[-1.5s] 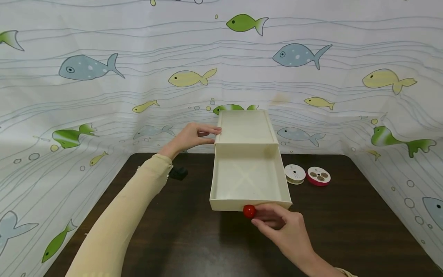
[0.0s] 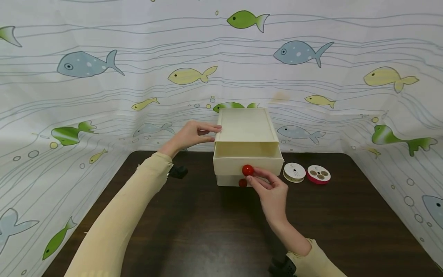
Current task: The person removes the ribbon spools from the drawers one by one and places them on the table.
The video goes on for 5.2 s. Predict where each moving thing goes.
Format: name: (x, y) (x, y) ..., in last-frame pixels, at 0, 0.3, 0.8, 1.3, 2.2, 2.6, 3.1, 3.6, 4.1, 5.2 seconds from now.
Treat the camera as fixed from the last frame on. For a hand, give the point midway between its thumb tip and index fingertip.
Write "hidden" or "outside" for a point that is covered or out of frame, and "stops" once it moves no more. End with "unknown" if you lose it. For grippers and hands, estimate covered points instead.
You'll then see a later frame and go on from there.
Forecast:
cream drawer with red knob: (248, 164) (247, 155) (246, 151) stops
cream drawer with red knob: hidden (244, 168) (244, 168) (244, 168) (244, 168) (244, 167) (244, 167) (244, 167) (244, 168) (245, 178)
right hand: (247, 174) (247, 164) (245, 156) (245, 156) (241, 171) (239, 171) (240, 171) (239, 170) (240, 171) (240, 188)

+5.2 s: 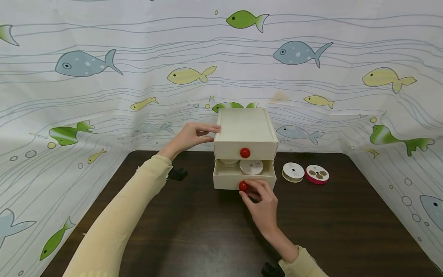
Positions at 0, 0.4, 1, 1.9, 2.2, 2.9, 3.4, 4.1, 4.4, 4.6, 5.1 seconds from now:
cream drawer with red knob: (244, 178) (244, 178) (244, 186) (247, 203) stops
small white ribbon spool: (229, 162) (229, 162) (229, 162) (229, 162) (229, 162) (229, 162) (229, 162) (229, 162) (229, 162) (228, 179) (229, 178)
right hand: (239, 188) (238, 187) (238, 199) (243, 226) (244, 227) (255, 219) (238, 186) (223, 180) stops

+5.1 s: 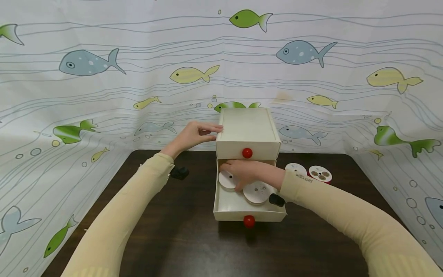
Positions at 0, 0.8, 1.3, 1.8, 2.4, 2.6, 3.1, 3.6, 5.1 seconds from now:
small white ribbon spool: (230, 178) (231, 183) (233, 179) (231, 177) (258, 167) (272, 158) (302, 152) (311, 168) (302, 193)
right hand: (223, 182) (224, 187) (227, 182) (225, 180) (252, 172) (265, 163) (295, 154) (304, 168) (297, 196)

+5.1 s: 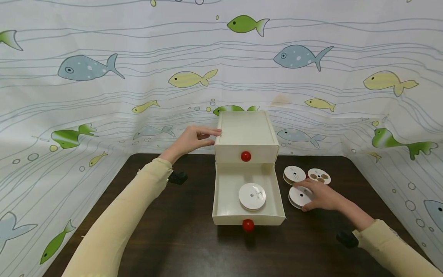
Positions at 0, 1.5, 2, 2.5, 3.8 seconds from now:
right hand: (296, 199) (296, 197) (300, 186) (297, 174) (252, 189)

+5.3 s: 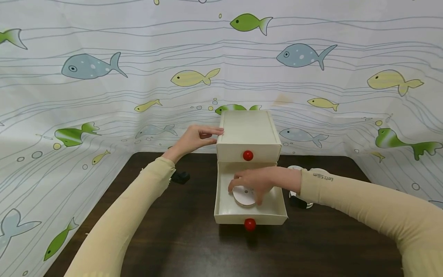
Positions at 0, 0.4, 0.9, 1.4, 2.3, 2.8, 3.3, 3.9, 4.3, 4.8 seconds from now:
white spool with pale pink ribbon: (246, 195) (243, 193) (246, 187) (263, 180) (315, 167) (331, 172) (330, 185) (330, 192) (330, 197) (329, 198)
right hand: (240, 202) (238, 200) (240, 194) (254, 187) (306, 169) (323, 173) (326, 187) (325, 193) (324, 200) (324, 201)

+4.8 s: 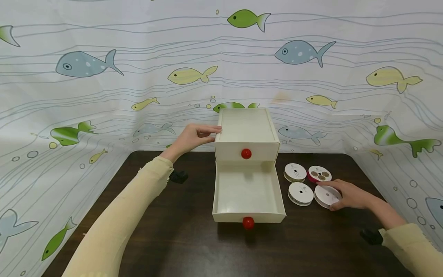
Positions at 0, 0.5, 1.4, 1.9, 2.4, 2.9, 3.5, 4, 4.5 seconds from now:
cream drawer with red knob: (248, 205) (248, 205) (248, 205) (248, 205) (248, 205) (248, 205) (248, 205) (248, 192) (247, 184)
right hand: (322, 199) (322, 189) (291, 178) (272, 194) (260, 220) (254, 232) (250, 229) (248, 212) (246, 198)

